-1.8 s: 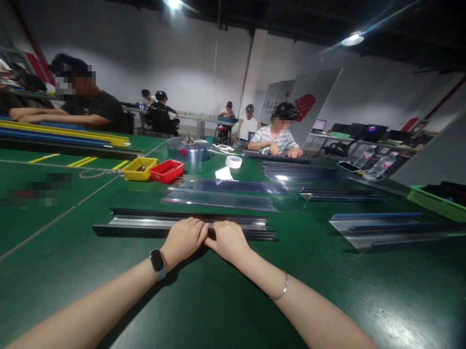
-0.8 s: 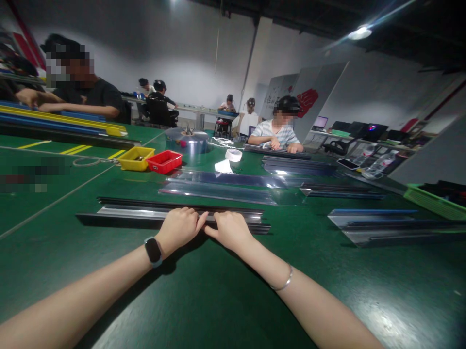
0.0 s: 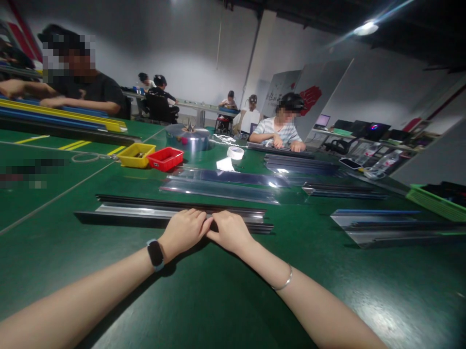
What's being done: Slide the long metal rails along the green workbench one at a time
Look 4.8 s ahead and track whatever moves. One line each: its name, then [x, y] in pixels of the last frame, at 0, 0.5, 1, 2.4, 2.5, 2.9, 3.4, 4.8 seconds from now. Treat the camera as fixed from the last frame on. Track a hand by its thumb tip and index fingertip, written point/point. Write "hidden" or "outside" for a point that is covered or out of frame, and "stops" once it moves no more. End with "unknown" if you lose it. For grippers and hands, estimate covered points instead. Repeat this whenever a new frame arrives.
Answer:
long black-edged metal rail: [177, 214] [172, 214] [172, 214] [170, 215] [168, 214] [168, 215] [168, 214] [163, 214]

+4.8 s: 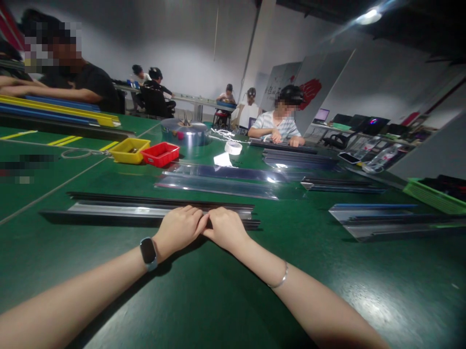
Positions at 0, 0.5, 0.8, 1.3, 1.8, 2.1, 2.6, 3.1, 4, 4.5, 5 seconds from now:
long black-edged metal rail: [156, 211] [153, 213] [152, 214] [151, 213] [149, 212] [149, 212] [143, 213] [143, 212] [139, 213] stops

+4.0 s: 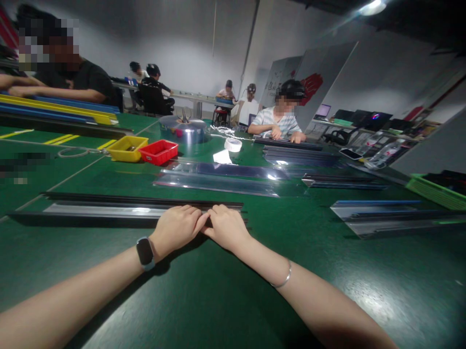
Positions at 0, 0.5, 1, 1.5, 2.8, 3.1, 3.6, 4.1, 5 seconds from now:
long black-edged metal rail: [135, 211] [134, 211] [132, 211] [130, 211] [129, 211] [124, 212] stops

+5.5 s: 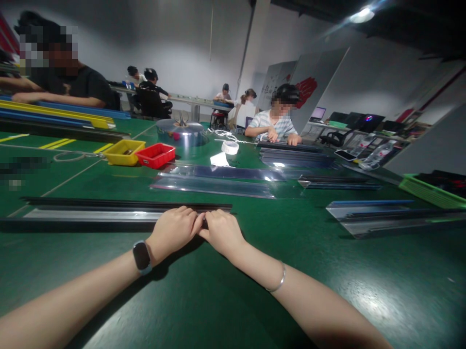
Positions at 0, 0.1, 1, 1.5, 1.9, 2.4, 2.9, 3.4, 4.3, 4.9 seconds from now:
long black-edged metal rail: [119, 216] [119, 217] [119, 217] [141, 216] [140, 217] [142, 220] [151, 223] [177, 221] [199, 220] [220, 219]
left hand: [203, 220]/[194, 223] [202, 219]/[195, 222] [203, 221]/[195, 223] [193, 210]/[184, 214] [196, 213]/[186, 217] [202, 222]/[192, 225] [206, 226]/[196, 227] stops
right hand: [199, 226]/[208, 223] [199, 226]/[208, 223] [198, 227]/[207, 222] [212, 208]/[226, 211] [216, 203]/[221, 212] [220, 216]/[221, 222] [224, 216]/[224, 221] [224, 216]/[224, 218] [218, 217]/[218, 220] [228, 215]/[232, 219]

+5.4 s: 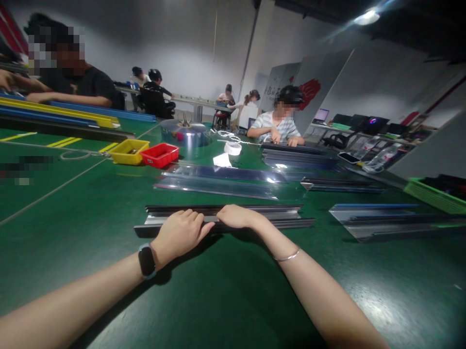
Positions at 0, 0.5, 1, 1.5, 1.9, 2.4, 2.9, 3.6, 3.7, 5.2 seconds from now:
long black-edged metal rail: [226, 219] [244, 219] [248, 217] [257, 218] [267, 217] [267, 215] [266, 218] [269, 234] [269, 234] [272, 208]
left hand: [211, 227]/[200, 226] [209, 224]/[198, 224] [211, 225]/[201, 224] [208, 224]/[198, 224] [210, 225]/[200, 224] [211, 224]/[205, 225] [188, 196]/[194, 210] [187, 197]/[194, 211] [186, 197]/[194, 211] [184, 201]/[185, 189]
right hand: [221, 218]/[221, 224] [234, 215]/[236, 220] [222, 216]/[221, 222] [230, 215]/[232, 221] [233, 216]/[234, 221] [225, 217]/[227, 224] [212, 215]/[215, 221] [194, 217]/[209, 223] [192, 220]/[208, 224] [218, 206]/[226, 208]

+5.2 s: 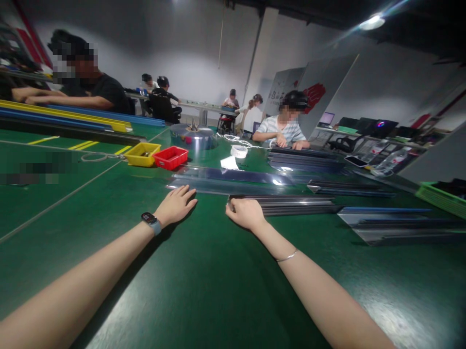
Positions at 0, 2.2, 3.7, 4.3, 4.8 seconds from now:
long black-edged metal rail: [285, 206] [369, 199] stops
long black-edged metal rail: [349, 189] [341, 183] hidden [319, 191] [266, 229]
right hand: [229, 206]/[235, 208] [311, 189]/[315, 182] unknown

